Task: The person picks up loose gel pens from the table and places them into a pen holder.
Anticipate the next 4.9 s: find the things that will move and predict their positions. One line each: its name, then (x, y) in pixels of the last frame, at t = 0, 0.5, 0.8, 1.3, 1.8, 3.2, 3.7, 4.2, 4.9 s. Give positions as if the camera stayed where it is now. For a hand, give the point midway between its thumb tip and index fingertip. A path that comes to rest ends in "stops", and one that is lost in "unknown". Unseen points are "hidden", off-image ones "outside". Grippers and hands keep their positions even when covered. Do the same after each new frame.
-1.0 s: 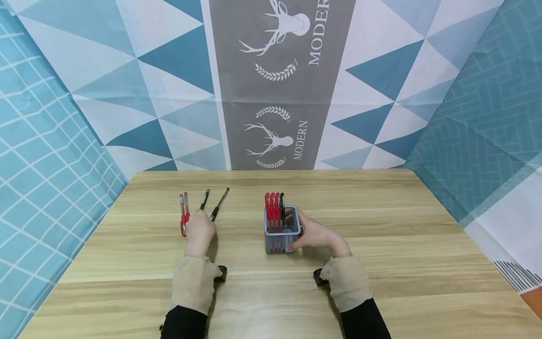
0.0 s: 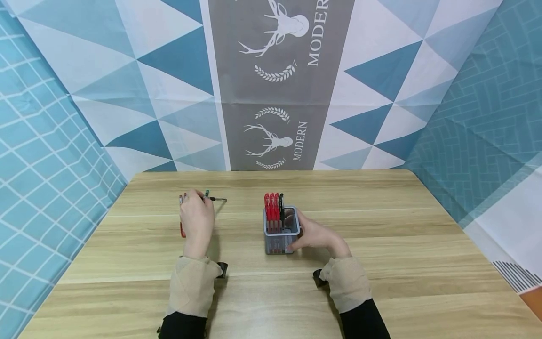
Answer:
black gel pen: (213, 199) (219, 202) (225, 202) (230, 193) (258, 193) (283, 209) stops
left hand: (196, 198) (200, 191) (206, 183) (209, 173) (239, 180) (283, 205) (284, 204) (281, 203) (248, 194)

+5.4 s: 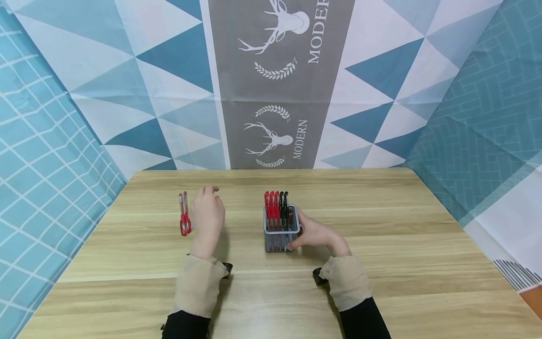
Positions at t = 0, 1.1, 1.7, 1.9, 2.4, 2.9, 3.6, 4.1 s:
red gel pen: (187, 212) (187, 204) (191, 211) (195, 211) (193, 208) (199, 201) (211, 187) (236, 186)
left hand: (209, 193) (181, 223) (183, 228) (183, 230) (178, 223) (171, 202) (191, 175) (216, 174)

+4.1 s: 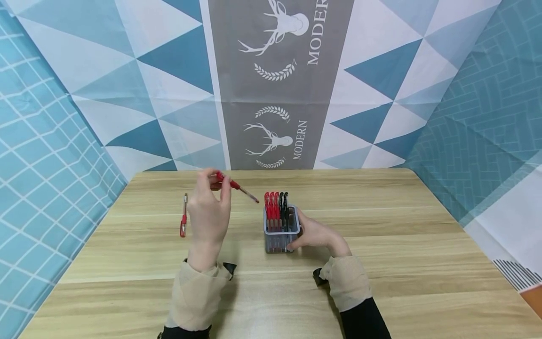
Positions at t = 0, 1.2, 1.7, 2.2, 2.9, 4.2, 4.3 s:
red gel pen: (236, 186) (263, 201) (266, 202) (266, 202) (269, 203) (269, 210) (269, 210)
left hand: (217, 174) (259, 192) (264, 196) (264, 197) (266, 198) (200, 217) (200, 218)

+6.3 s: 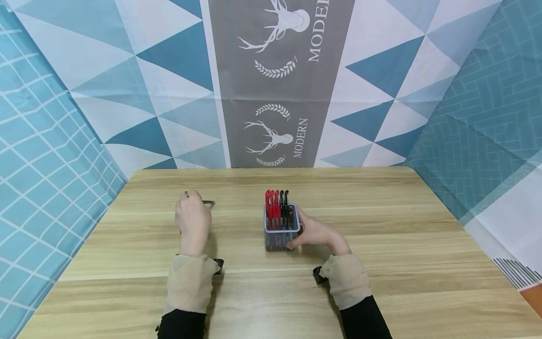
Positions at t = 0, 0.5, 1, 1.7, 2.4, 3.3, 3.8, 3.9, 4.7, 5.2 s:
dark green pen with clear cap: (205, 202) (212, 202) (215, 190) (228, 189) (245, 195) (273, 207) stops
left hand: (189, 203) (193, 194) (197, 176) (216, 174) (237, 179) (269, 192) (272, 198) (273, 199) (271, 202) (268, 202)

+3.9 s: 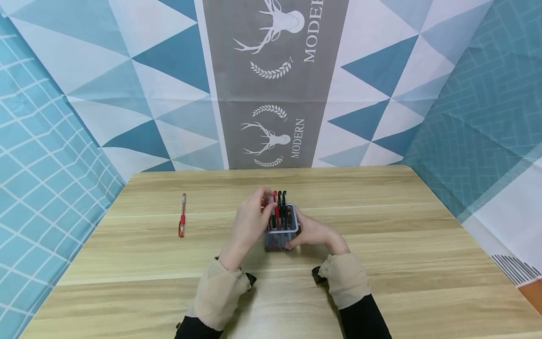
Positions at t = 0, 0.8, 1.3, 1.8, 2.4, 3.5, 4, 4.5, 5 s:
left hand: (270, 199) (268, 203) (266, 203) (266, 196) (215, 194) (179, 228) (179, 229) (173, 227) (170, 212)

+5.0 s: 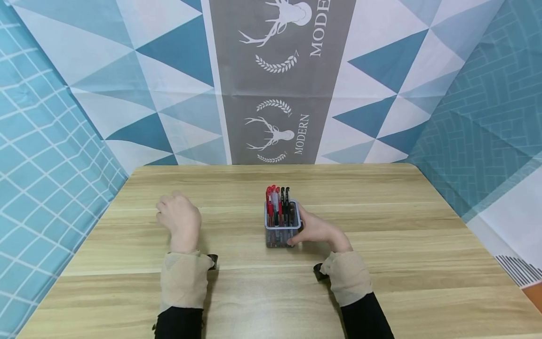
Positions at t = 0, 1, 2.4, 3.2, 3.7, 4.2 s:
red gel pen: (186, 200) (201, 187) (242, 182) (268, 201) (271, 206) (271, 207)
left hand: (173, 206) (190, 181) (222, 165) (261, 185) (267, 195) (268, 200)

